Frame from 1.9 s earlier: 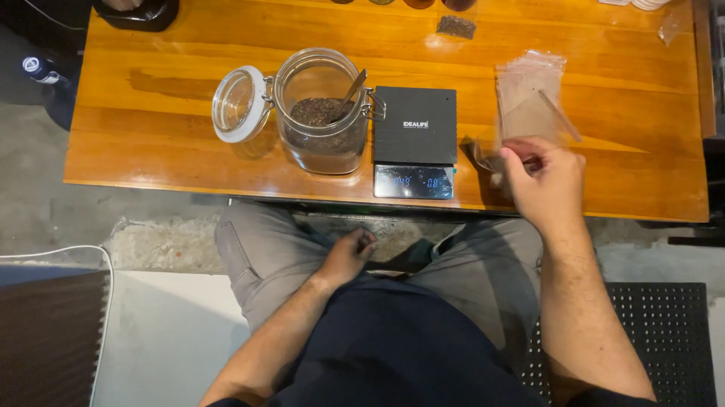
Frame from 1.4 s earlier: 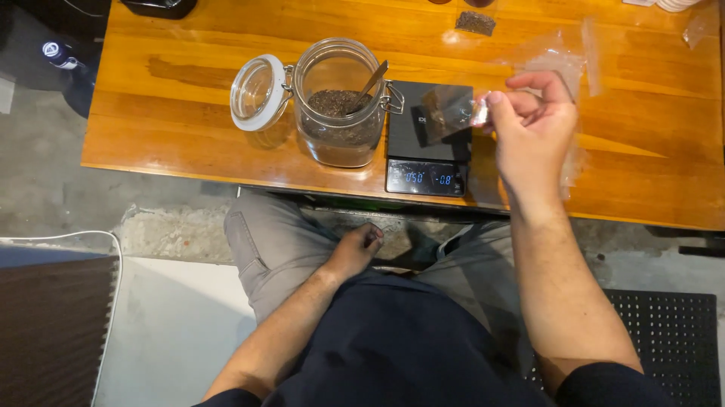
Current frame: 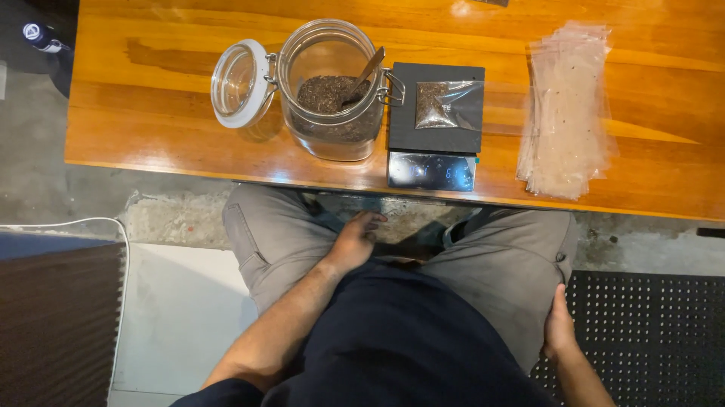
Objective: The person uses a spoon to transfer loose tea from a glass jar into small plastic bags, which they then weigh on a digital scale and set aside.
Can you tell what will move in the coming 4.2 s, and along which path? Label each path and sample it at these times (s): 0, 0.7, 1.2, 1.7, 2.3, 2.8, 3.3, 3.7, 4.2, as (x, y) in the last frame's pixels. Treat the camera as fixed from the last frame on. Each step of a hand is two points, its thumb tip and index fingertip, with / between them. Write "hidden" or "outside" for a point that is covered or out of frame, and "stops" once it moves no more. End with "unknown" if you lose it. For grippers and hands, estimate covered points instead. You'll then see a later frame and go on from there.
small clear plastic tea bag: (450, 105) (450, 105) (450, 92) (448, 43) outside outside outside outside outside
left hand: (366, 236)/(385, 222) (369, 236)/(385, 216) (375, 234)/(385, 221) (377, 230)/(387, 220) (377, 229)/(386, 221) (375, 227)/(385, 219) (374, 227)/(384, 219) (378, 218)/(384, 232) (383, 226)/(376, 231)
right hand: (561, 285)/(543, 295) (514, 218)/(527, 195) (506, 106)/(511, 77) unknown

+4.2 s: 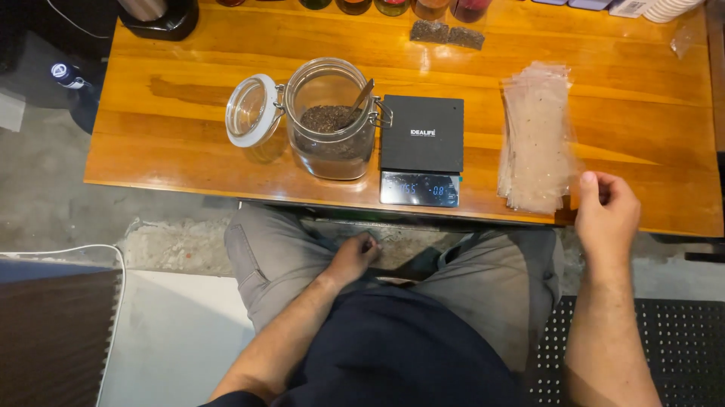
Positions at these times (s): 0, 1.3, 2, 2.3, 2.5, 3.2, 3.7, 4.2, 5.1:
small clear plastic tea bag: hidden (541, 228) (379, 256) (381, 247) (385, 247) (383, 257) (384, 256) (384, 258) (379, 261)
left hand: (380, 245)/(374, 250) (380, 260)/(380, 259) (369, 254)/(377, 244) (361, 244)/(367, 239) (369, 249)/(373, 244) (366, 249)/(371, 243) (367, 248)/(372, 244) (370, 250)/(374, 247) (373, 255)/(377, 253)
right hand: (587, 176)/(589, 178) (552, 237)/(553, 236) (420, 266)/(415, 263) (415, 272)/(411, 263) (421, 264)/(415, 264) (420, 269)/(418, 273) (422, 268)/(419, 271) (416, 280)/(426, 247) (402, 275)/(407, 243)

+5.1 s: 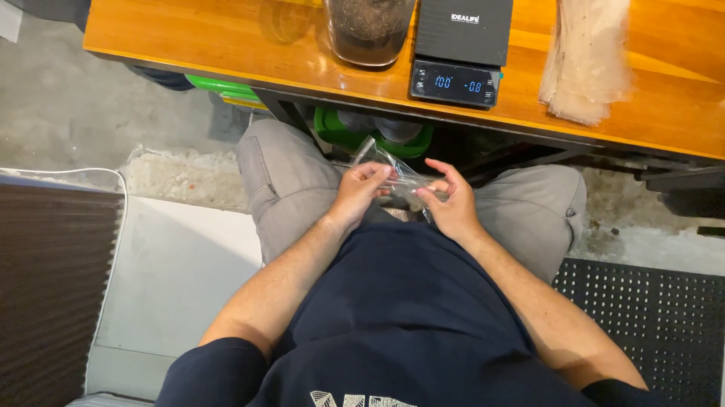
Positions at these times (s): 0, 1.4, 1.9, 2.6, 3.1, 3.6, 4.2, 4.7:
small clear plastic tea bag: (395, 175) (377, 169) (365, 123) (308, 98) (287, 76) (265, 25) (331, 6) (353, 19)
left hand: (390, 168)/(393, 168) (437, 187)/(425, 149) (414, 146)/(401, 122) (318, 96)/(294, 73) (292, 79)/(274, 54) (268, 33)/(249, 9) (349, 24)/(351, 26) (376, 35)/(379, 33)
right hand: (418, 193)/(427, 158) (422, 189)/(425, 155) (427, 176)/(429, 133) outside outside outside outside outside

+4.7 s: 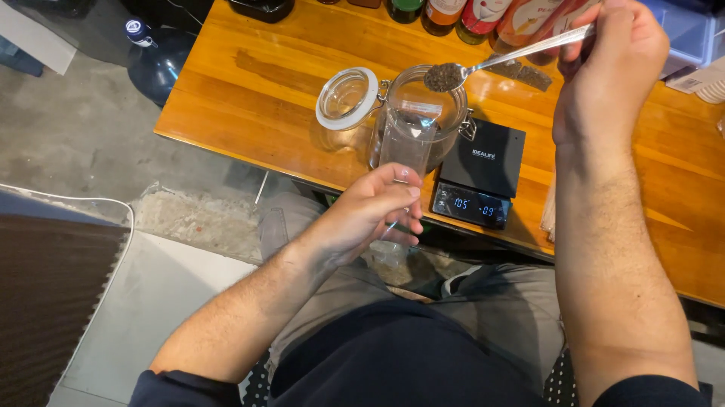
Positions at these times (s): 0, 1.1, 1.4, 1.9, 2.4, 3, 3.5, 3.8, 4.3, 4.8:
small clear plastic tea bag: (401, 175) (398, 201) (379, 195) (385, 196) (386, 195) (389, 201) (397, 206) (390, 202) (384, 199) (385, 198)
long metal spoon: (515, 54) (507, 56) (460, 86) (475, 88) (517, 73) (498, 86) (447, 140) (515, 54) (459, 95) (511, 78)
left hand: (419, 192)/(420, 187) (390, 187)/(426, 200) (369, 184)/(403, 190) (361, 178)/(413, 182) (365, 176)/(415, 179) (366, 177)/(419, 183) (376, 183)/(424, 188) (367, 183)/(413, 187) stops
right hand: (599, 14)/(583, 24) outside/(587, 18) (494, 49)/(478, 65) (525, 40)/(506, 60) (589, 31)/(574, 44) (562, 33)/(546, 50) (480, 76)/(465, 103) outside/(580, 22) (495, 48)/(478, 72) (577, 32)/(559, 47)

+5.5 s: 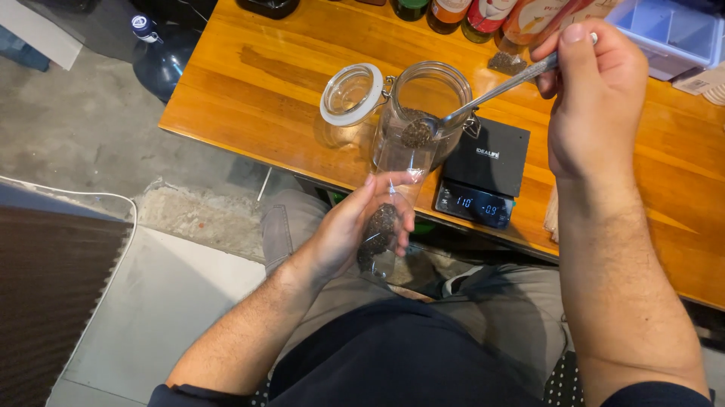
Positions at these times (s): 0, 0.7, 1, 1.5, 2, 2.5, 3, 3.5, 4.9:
small clear plastic tea bag: (394, 198) (394, 200) (401, 199) (481, 197) (483, 175) (473, 211) (483, 254) (488, 256) (542, 224)
long metal spoon: (501, 89) (471, 83) (442, 115) stops
left hand: (374, 176)/(420, 182) (372, 178)/(418, 182) (379, 181)/(426, 183) (442, 230)/(481, 217) (428, 234)/(466, 236) (453, 255)/(446, 227) (472, 263)/(474, 238) (475, 259)/(478, 248) (442, 247)/(466, 262)
right hand: (570, 28)/(544, 54) (528, 47)/(515, 44) (491, 122)/(485, 117) (516, 179)/(522, 183) (539, 142)/(542, 147) (473, 220)/(478, 215) (500, 238)/(499, 240) (512, 246)/(509, 249) (573, 207)/(553, 206)

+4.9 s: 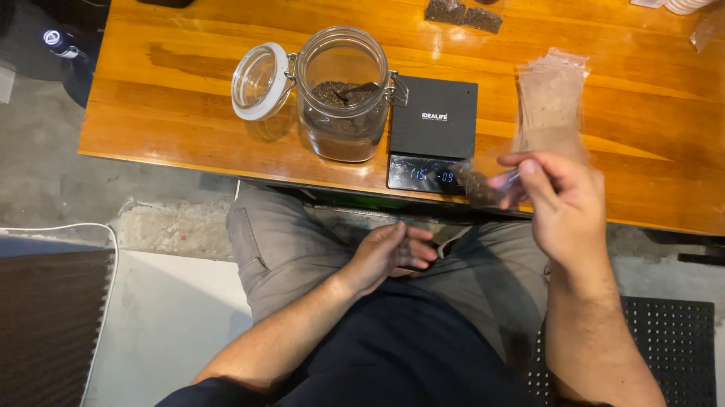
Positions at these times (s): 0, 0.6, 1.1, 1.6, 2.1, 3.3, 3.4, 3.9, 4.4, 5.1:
small clear plastic tea bag: (489, 185) (448, 107) (446, 113) stops
stack of empty plastic bags: (551, 113) (551, 113) (551, 113) (547, 123) (578, 117) stops
left hand: (403, 222)/(432, 233) (392, 236)/(385, 241) (388, 232)/(386, 236) stops
right hand: (519, 160)/(501, 162) (488, 94)/(477, 86) (610, 122)/(604, 114) (530, 176)/(577, 154) (550, 166)/(574, 159) (479, 179)/(472, 157) (485, 175)/(478, 154) (482, 173)/(479, 148) (476, 174)/(472, 152) (518, 157)/(534, 161)

